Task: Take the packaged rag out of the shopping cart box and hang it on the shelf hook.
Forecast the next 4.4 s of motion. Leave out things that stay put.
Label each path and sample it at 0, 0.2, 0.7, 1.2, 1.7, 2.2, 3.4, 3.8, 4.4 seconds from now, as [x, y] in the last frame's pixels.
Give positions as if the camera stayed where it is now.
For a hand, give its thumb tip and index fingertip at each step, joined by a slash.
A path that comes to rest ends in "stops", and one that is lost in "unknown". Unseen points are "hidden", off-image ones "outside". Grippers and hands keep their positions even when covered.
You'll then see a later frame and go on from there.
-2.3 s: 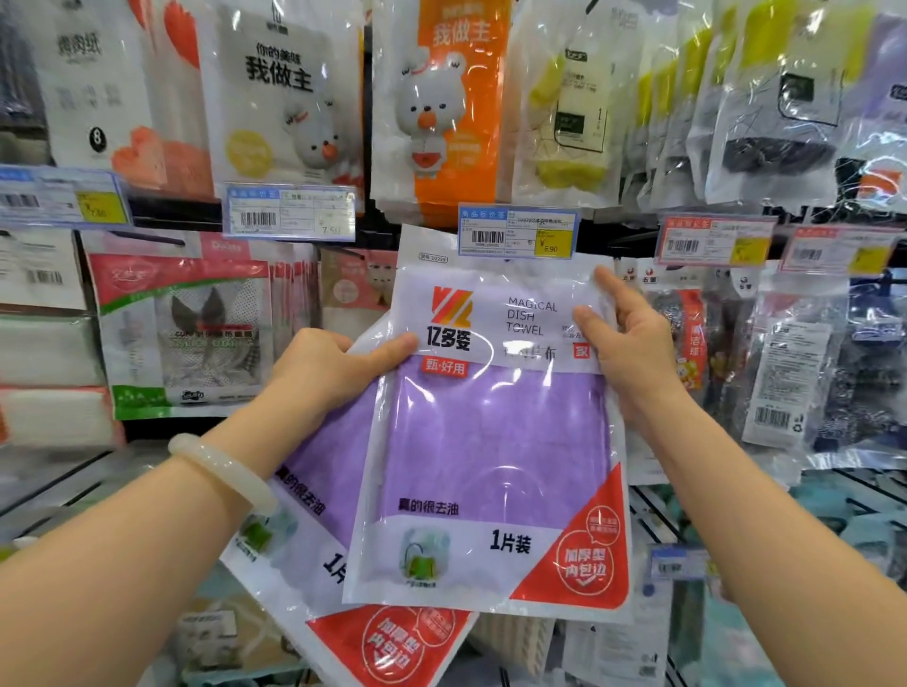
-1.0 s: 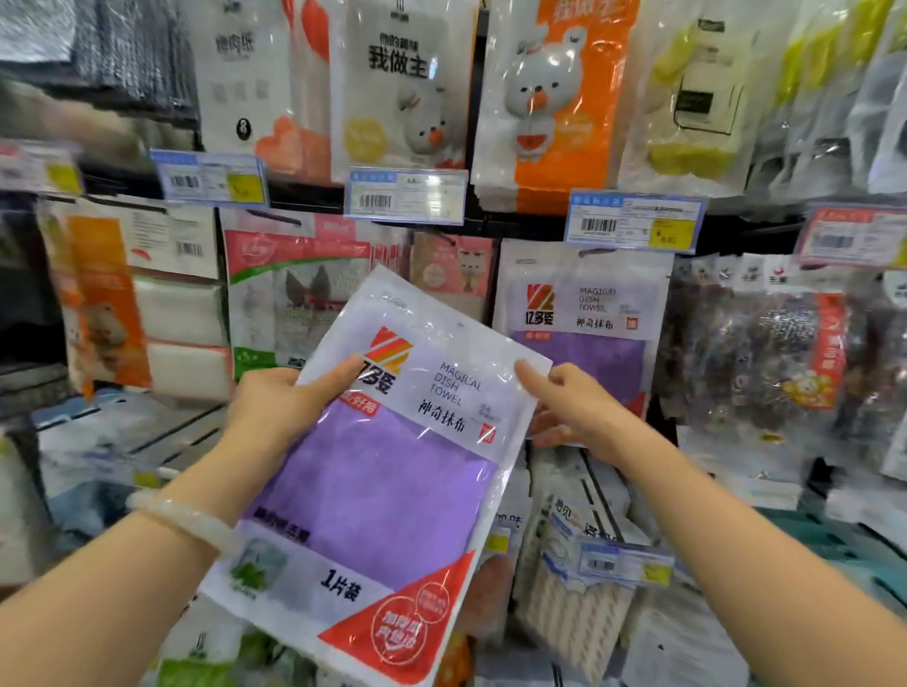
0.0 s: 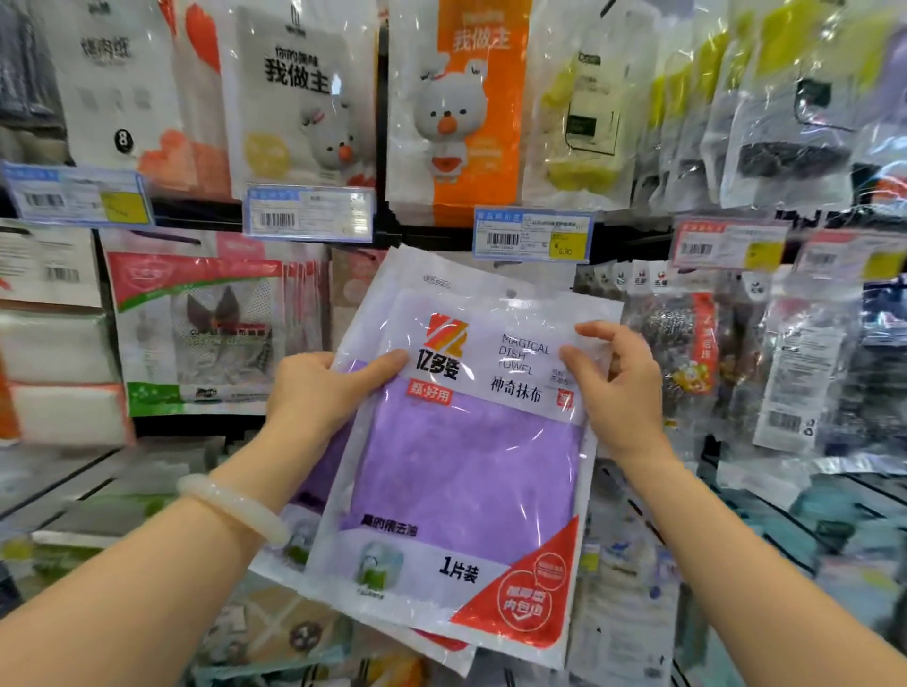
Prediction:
purple dish towel pack: [465, 467] [488, 444] [496, 420] [505, 421] [505, 380] [495, 327] hidden hidden hidden
purple dish towel pack: [323, 475] [338, 464] [341, 484] [358, 492] [292, 517] [346, 494] [480, 407] [486, 410] [503, 371]
purple dish towel pack: hidden hidden hidden hidden hidden hidden [339, 463] [353, 469] [287, 487]
left hand: [408, 358]/[370, 384] [420, 347]/[373, 381] [417, 333]/[348, 371] [421, 348]/[369, 397] [291, 388]/[251, 429] [315, 373]/[278, 433] [413, 314]/[350, 366] [417, 335]/[369, 387] [270, 379]/[236, 425]
right hand: [562, 346]/[576, 324] [581, 321]/[595, 292] [585, 299]/[604, 266] [507, 343]/[518, 298] [461, 355]/[471, 312] [476, 376]/[473, 390] [585, 296]/[603, 261] [567, 311]/[583, 277] [456, 359]/[469, 317]

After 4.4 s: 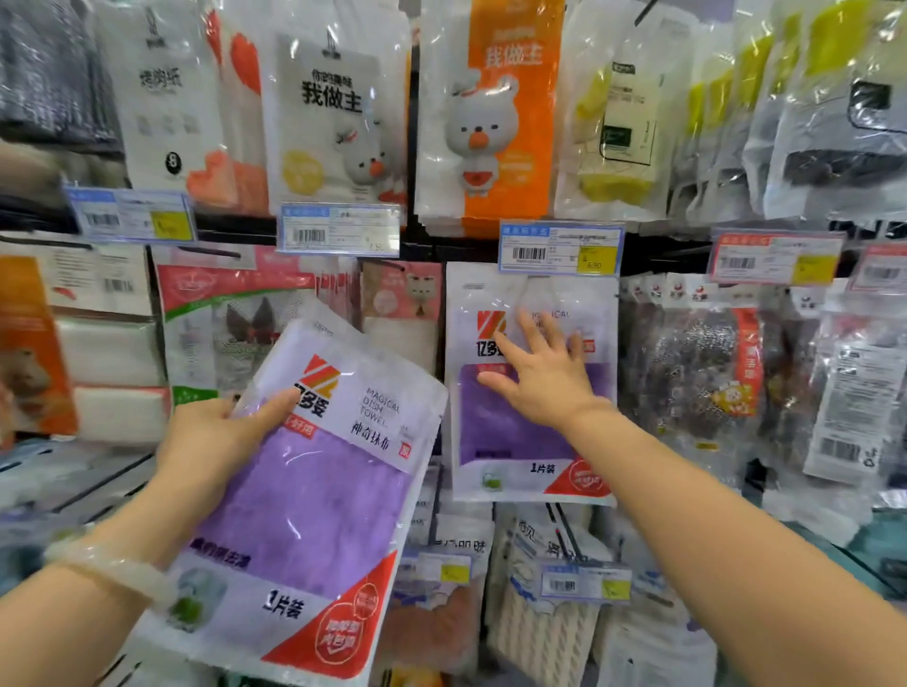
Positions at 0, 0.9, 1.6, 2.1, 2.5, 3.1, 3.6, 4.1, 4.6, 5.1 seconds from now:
purple dish towel pack: [312, 496] [533, 421] [535, 408] [549, 378] [546, 353] stops
left hand: [300, 388]/[267, 432] [456, 383]/[451, 394] [466, 383]/[456, 397] [475, 392]/[449, 393] [370, 471]/[322, 395] outside outside outside outside outside
right hand: [482, 372]/[496, 330] [613, 323]/[631, 284] [513, 377]/[527, 309] [509, 386]/[520, 336] [377, 482]/[367, 414] outside outside outside outside outside

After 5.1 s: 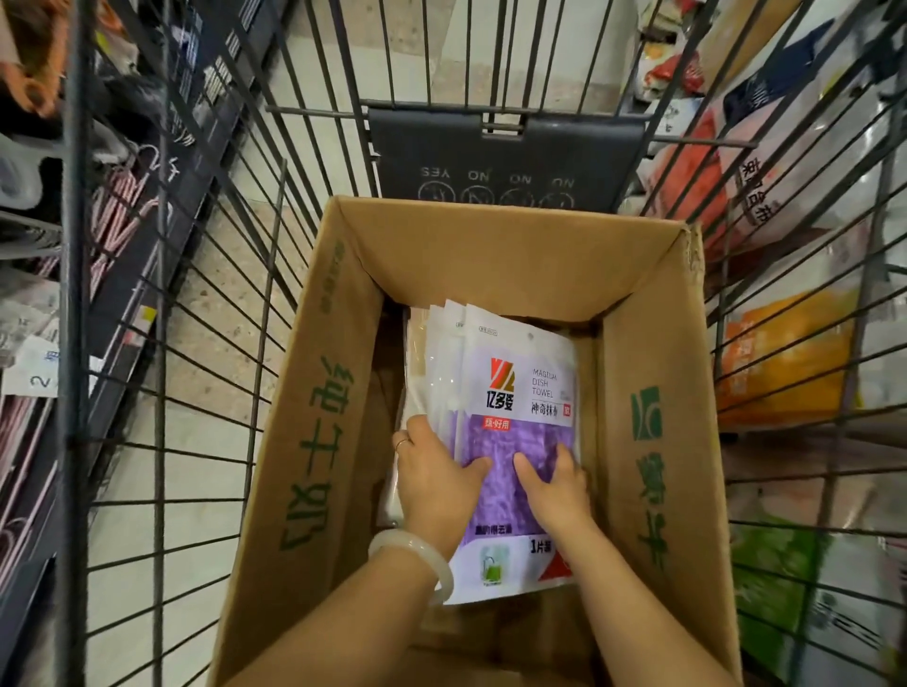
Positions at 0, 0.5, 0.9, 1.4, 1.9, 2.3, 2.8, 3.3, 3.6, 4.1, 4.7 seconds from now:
purple dish towel pack: [516, 453] [533, 447] [484, 461] [491, 449] outside hidden hidden hidden hidden hidden hidden
left hand: [489, 456]/[431, 422] [508, 453]/[468, 417] [440, 465]/[425, 427] [446, 466]/[435, 404] outside/[235, 537] unknown
right hand: [516, 452]/[558, 438] [522, 452]/[559, 441] [499, 446]/[540, 436] [518, 474]/[551, 435] unknown

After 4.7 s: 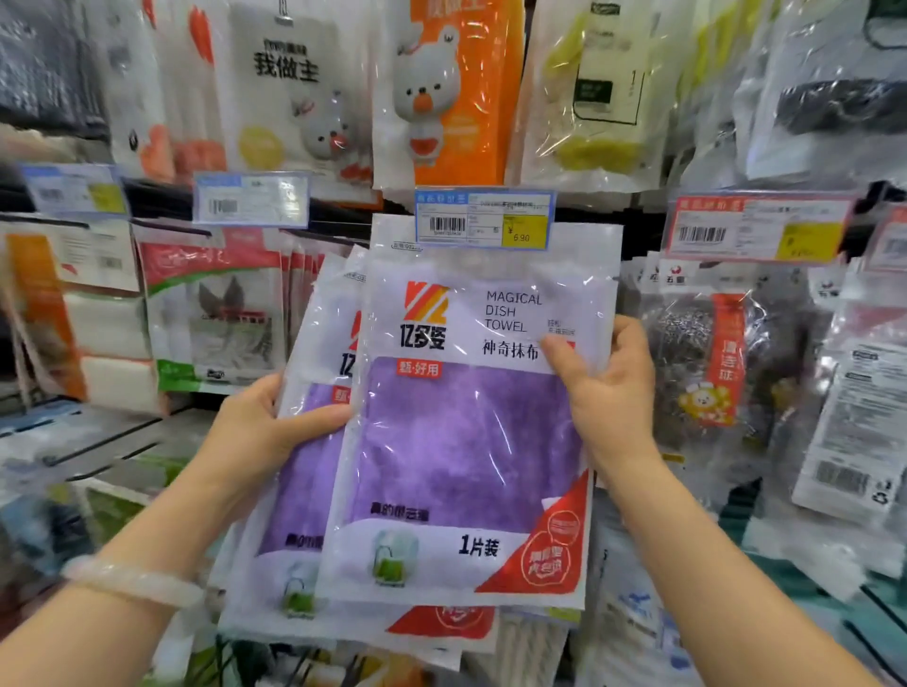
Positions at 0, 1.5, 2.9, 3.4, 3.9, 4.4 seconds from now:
purple dish towel pack: [475, 418] [475, 321] hidden hidden hidden hidden
purple dish towel pack: [305, 482] [346, 523] [443, 412] [444, 431] [457, 419] [455, 429]
purple dish towel pack: hidden hidden [279, 458] [290, 478] [292, 465] [303, 468]
left hand: [350, 418]/[340, 388] [305, 467]/[297, 444] [342, 375]/[339, 363] [352, 392]/[341, 381] [359, 377]/[343, 368] [350, 401]/[335, 400]
right hand: [544, 336]/[583, 324] [424, 426]/[489, 404] [574, 262]/[587, 270] [564, 278]/[572, 237] [543, 277]/[587, 241] [452, 350]/[473, 295]

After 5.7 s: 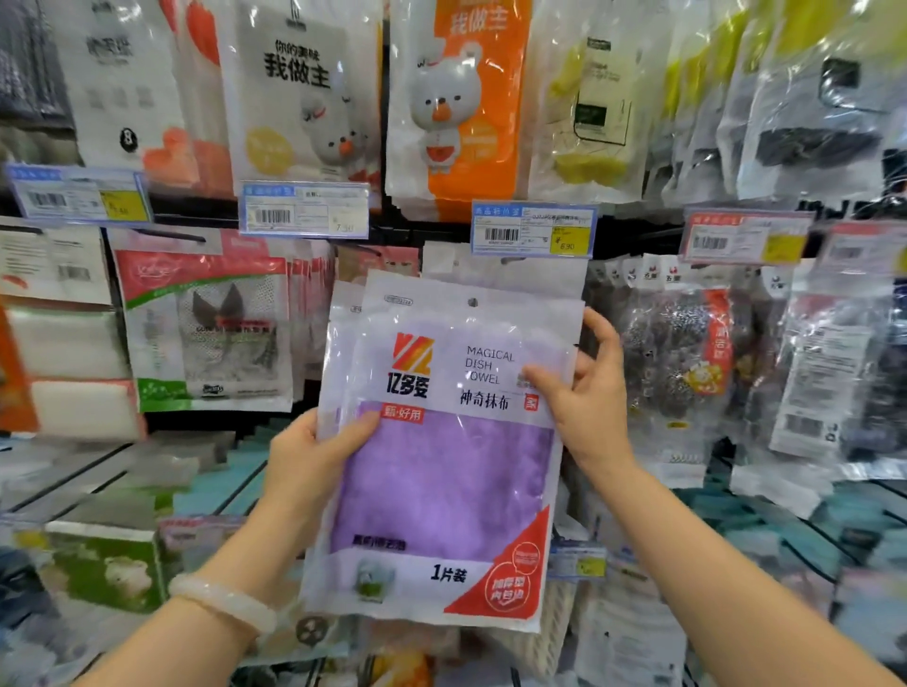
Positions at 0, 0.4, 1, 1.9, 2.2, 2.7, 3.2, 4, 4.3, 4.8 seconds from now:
purple dish towel pack: [451, 453] [497, 410] [494, 418] [504, 357] [535, 323] hidden hidden hidden hidden hidden
purple dish towel pack: hidden [356, 492] [355, 518] [296, 493] [397, 450] [514, 378] [507, 380] [506, 379] [505, 370] [512, 357]
left hand: [374, 414]/[365, 413] [419, 378]/[403, 379] [426, 376]/[410, 384] [243, 435]/[239, 443] [331, 409]/[336, 414] [441, 358]/[444, 356] [433, 355]/[438, 357] [449, 363]/[442, 380] [452, 373]/[443, 368] [420, 455]/[378, 371]
right hand: [525, 370]/[575, 316] [587, 322]/[622, 278] [574, 319]/[596, 274] [445, 350]/[463, 327] [470, 375]/[512, 312] [590, 316]/[621, 257] [578, 314]/[608, 256] [546, 351]/[588, 283] [533, 367]/[583, 295] [440, 464]/[447, 382]

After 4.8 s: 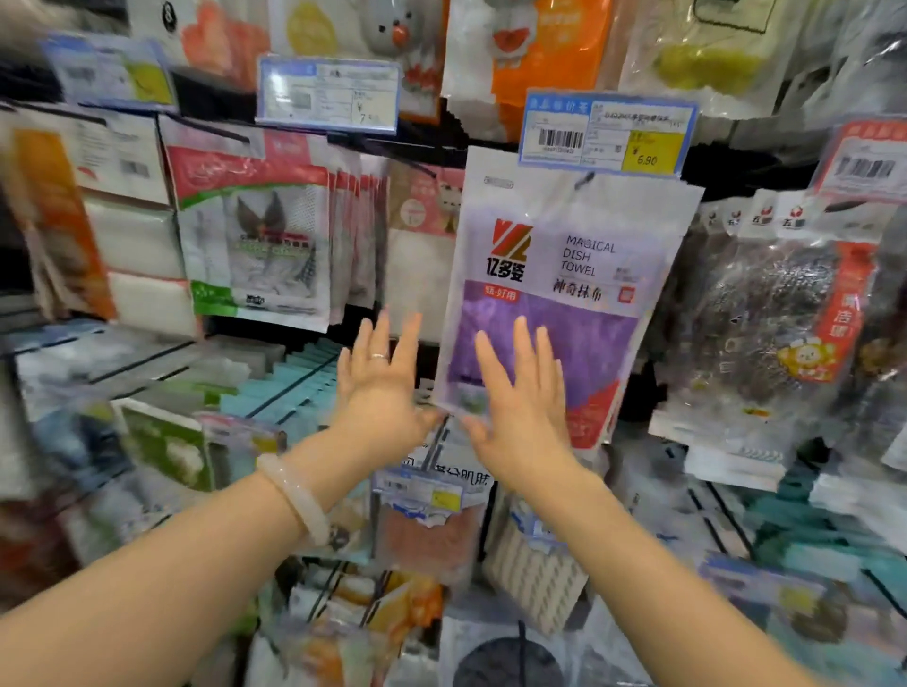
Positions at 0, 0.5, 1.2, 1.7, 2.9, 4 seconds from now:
stack of pink and white rag packs: hidden outside outside outside outside [11, 418]
left hand: [443, 397]/[409, 302] [75, 593]/[12, 509] outside outside outside [11, 434]/[0, 402]
right hand: [462, 409]/[481, 323] [107, 561]/[69, 470] outside outside outside [40, 390]/[99, 368]

